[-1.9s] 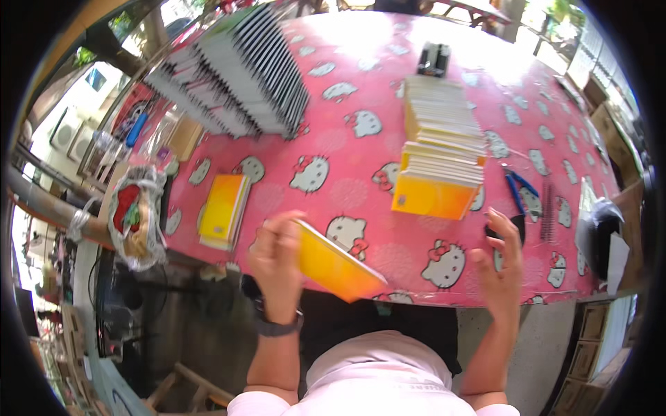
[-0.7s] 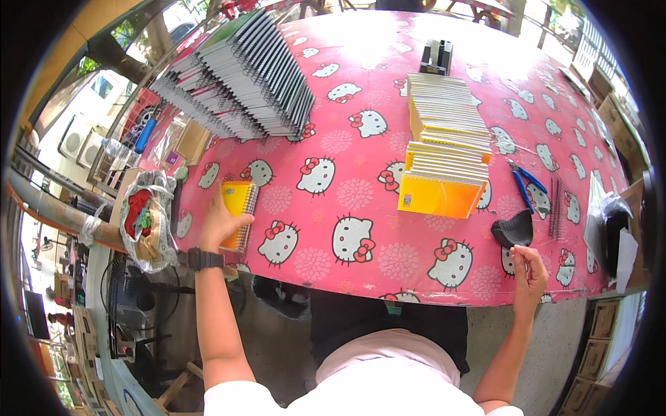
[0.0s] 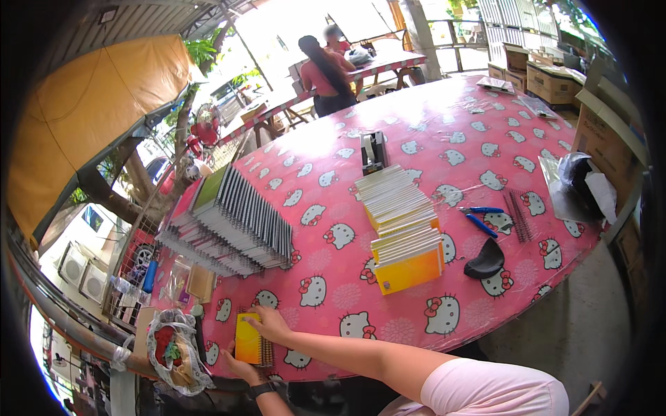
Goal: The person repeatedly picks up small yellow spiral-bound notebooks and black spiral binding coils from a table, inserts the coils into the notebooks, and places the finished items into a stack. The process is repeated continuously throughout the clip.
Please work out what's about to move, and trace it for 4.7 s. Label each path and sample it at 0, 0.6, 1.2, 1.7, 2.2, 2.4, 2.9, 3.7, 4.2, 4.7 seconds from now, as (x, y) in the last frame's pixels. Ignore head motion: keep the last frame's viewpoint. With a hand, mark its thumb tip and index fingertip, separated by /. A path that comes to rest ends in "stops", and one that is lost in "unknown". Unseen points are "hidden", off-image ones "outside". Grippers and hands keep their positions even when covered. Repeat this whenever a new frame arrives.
small yellow notebook: (410, 272) (410, 272) (410, 272) (410, 272) (411, 264) (412, 295) (418, 311) (413, 317) (405, 316) (407, 315)
black spiral binding coil: hidden hidden hidden hidden hidden (525, 218) (497, 265) (471, 297) (460, 305) (462, 307)
left hand: (218, 351)/(232, 342) (227, 350)/(232, 342) (232, 347)/(233, 338) (373, 285)/(363, 267) (408, 267)/(409, 255) (418, 295)/(422, 284) (423, 312)/(435, 300) (431, 317)/(433, 309) (426, 315)/(431, 305) (419, 325)/(432, 307)
right hand: (244, 319)/(248, 308) (250, 320)/(249, 310) (250, 317)/(251, 299) (415, 332)/(407, 327) (531, 203)/(529, 197) (517, 197)/(517, 190) (498, 264)/(489, 252) (467, 297)/(457, 289) (456, 305)/(445, 300) (457, 307)/(443, 303)

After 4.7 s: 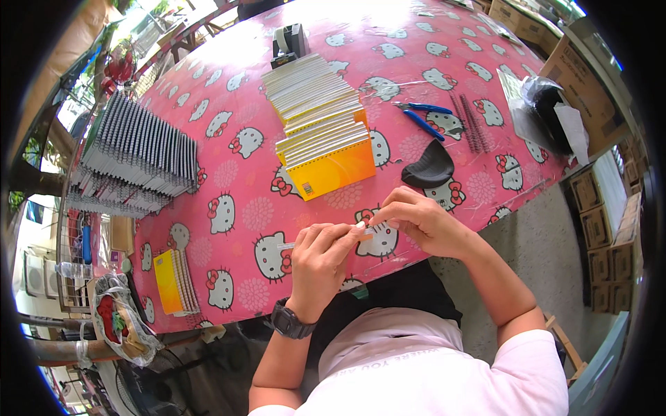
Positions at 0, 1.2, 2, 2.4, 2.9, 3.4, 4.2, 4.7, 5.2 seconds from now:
small yellow notebook: (329, 236) (327, 244) (325, 246) (329, 245) (336, 245) (340, 243) (334, 250) (321, 269) (159, 263)
black curved rubber pad: (429, 167) (422, 169) (379, 240) (357, 231) (342, 223) (356, 205) (373, 200) stops
black spiral binding coil: (401, 225) (403, 248) (394, 247) (369, 255) (371, 247) (341, 241) (340, 246) (313, 259) (139, 258)
left hand: (347, 247)/(360, 225) (374, 250)/(366, 228) (347, 251)/(329, 222) (334, 250)/(295, 216) (334, 252)/(307, 237) (325, 243)/(312, 228) (326, 255)/(316, 241) (328, 257)/(318, 246) (150, 295)/(140, 290)
right hand: (393, 224)/(374, 220) (414, 194)/(425, 155) (380, 240)/(366, 231) (363, 234)/(359, 219) (342, 231)/(339, 222) (353, 225)/(355, 200) (324, 263)/(330, 238) (320, 262)/(330, 245) (337, 227)/(337, 159)

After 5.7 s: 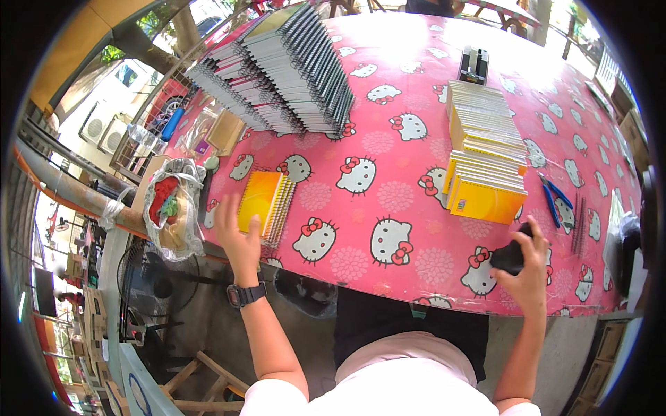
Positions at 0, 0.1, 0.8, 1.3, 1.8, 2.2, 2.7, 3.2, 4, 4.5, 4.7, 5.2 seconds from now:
small yellow notebook: (487, 203) (487, 203) (491, 195) (470, 237) (472, 239) (486, 269) (513, 320) (511, 314) (493, 245) (457, 245) stops
black curved rubber pad: (513, 253) (531, 255) (547, 247) stops
black spiral binding coil: hidden hidden (575, 209) (572, 213) (564, 205) (548, 179) (562, 194) (576, 227) (557, 236) (494, 265) (496, 263) (509, 262)
left hand: (256, 215)/(241, 203) (278, 208)/(264, 192) (483, 188)/(491, 178) (464, 245)/(484, 232) (475, 243)/(484, 231) (483, 271)/(495, 265) (531, 315)/(530, 316) (529, 307)/(527, 308) (484, 230)/(488, 221) (459, 253)/(469, 244) (460, 251)/(473, 242) (470, 252)/(473, 243)
right hand: (493, 275)/(515, 235) (507, 272)/(534, 234) (571, 207)/(575, 209) (571, 204)/(579, 182) (559, 183)/(560, 170) (544, 164)/(545, 153) (562, 174)/(559, 165) (584, 209)/(580, 199) (558, 228)/(558, 208) (484, 257)/(487, 243) (480, 256)/(487, 241) (500, 258)/(499, 236)

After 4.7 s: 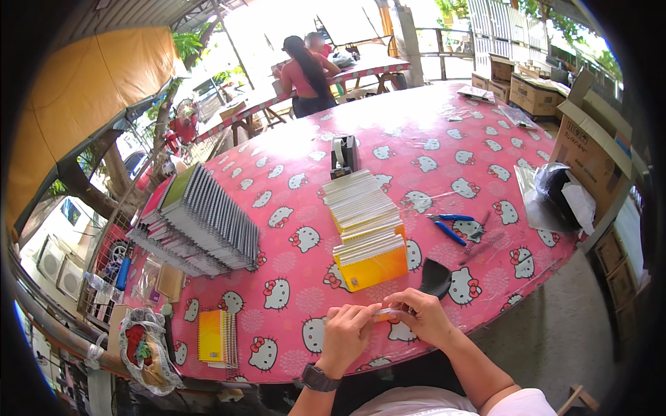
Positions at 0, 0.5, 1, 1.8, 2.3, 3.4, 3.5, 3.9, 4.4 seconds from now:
small yellow notebook: (362, 317) (361, 315) (359, 317) (361, 320) (366, 332) (367, 337) (366, 336) (371, 338) (375, 336)
black curved rubber pad: (435, 279) (435, 279) (435, 279) (431, 282) (416, 321) (391, 312) (385, 327) (374, 321) (380, 304)
black spiral binding coil: (407, 312) (419, 304) (415, 306) (425, 314) (436, 336) (404, 335) (409, 339) (399, 337) (386, 336)
left hand: (373, 318)/(379, 307) (382, 315)/(380, 307) (380, 318)/(380, 308) (398, 323)/(391, 314) (381, 337)/(372, 331) (367, 340)/(344, 321) (368, 339)/(346, 328) (365, 339)/(347, 330) (371, 339)/(351, 328)
right hand: (391, 314)/(389, 301) (410, 306)/(397, 291) (404, 311)/(396, 305) (424, 292)/(426, 260) (424, 326)/(411, 317) (390, 327)/(387, 313) (385, 332)/(385, 315) (375, 334)/(370, 314) (373, 317)/(379, 284)

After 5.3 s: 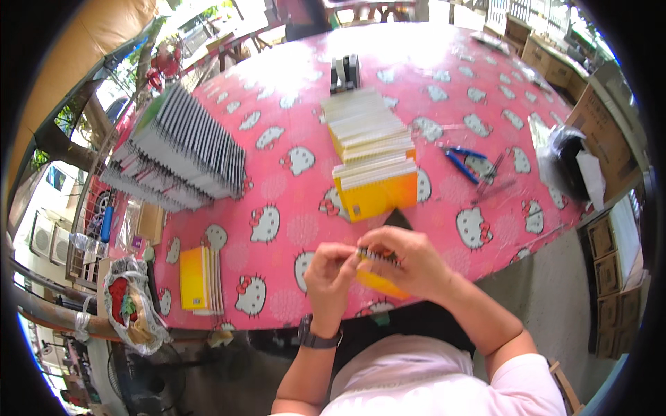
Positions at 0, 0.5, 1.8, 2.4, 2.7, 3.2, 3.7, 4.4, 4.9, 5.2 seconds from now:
small yellow notebook: (381, 272) (356, 272) (202, 273) (196, 276) (199, 274) (192, 279) stops
small yellow notebook: (381, 197) (381, 197) (381, 197) (381, 197) (381, 197) (381, 197) (375, 193) (370, 222) (375, 227) (377, 239)
black curved rubber pad: (398, 222) (398, 222) (389, 239) (386, 239) (384, 238) (445, 221) (447, 220) (451, 216) stops
black spiral binding coil: (381, 257) (354, 257) (212, 275) (209, 275) (212, 272) (206, 278) stops
black spiral binding coil: (494, 191) (494, 191) (494, 191) (494, 191) (494, 191) (494, 191) (494, 191) (494, 191) (500, 204) (503, 212)
left hand: (356, 258)/(350, 253) (346, 264)/(337, 258) (215, 260)/(193, 243) (219, 284)/(190, 256) (222, 284)/(190, 258) (224, 263)/(195, 245) (385, 180)/(385, 165) (376, 221)/(383, 211) (384, 226)/(394, 217) (387, 236)/(396, 226)
right hand: (361, 265)/(365, 245) (343, 269)/(347, 259) (402, 260)/(396, 242) (393, 262)/(390, 243) (391, 261)/(387, 243) (440, 243)/(441, 224) (440, 244)/(441, 225) (475, 207)/(477, 197) (508, 176)/(513, 172) (503, 181)/(507, 162)

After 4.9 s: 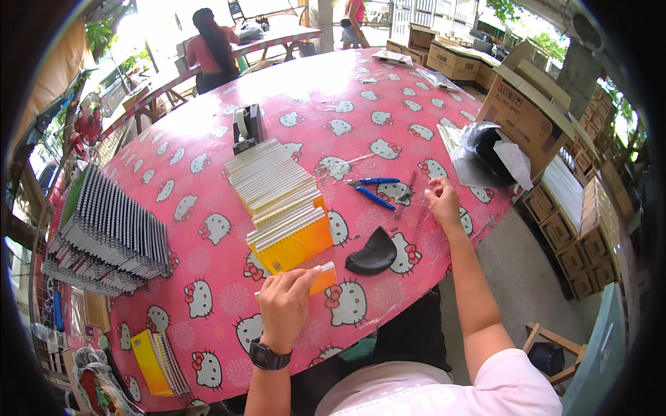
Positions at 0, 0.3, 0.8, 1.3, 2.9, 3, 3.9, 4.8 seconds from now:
small yellow notebook: (299, 283) (303, 294) (301, 304) (301, 304) (303, 309) (303, 310) (312, 308) (323, 304)
black curved rubber pad: (373, 254) (373, 254) (373, 254) (373, 254) (352, 304) (345, 304) (318, 295) (328, 277)
black spiral binding coil: (423, 218) (424, 231) (368, 275) (366, 293) (373, 308) (371, 310) (345, 307) (322, 297)
left hand: (307, 280)/(314, 269) (312, 288)/(319, 278) (324, 298)/(322, 292) (326, 301)/(322, 293) (331, 315)/(302, 287) (330, 315)/(296, 285) (315, 312)/(282, 302) (289, 305)/(287, 295)
right hand: (424, 190)/(429, 184) (418, 202)/(418, 182) (357, 286)/(350, 269) (358, 295)/(342, 284) (367, 303)/(340, 297) (358, 300)/(337, 293) (328, 294)/(309, 290) (337, 295)/(328, 261)

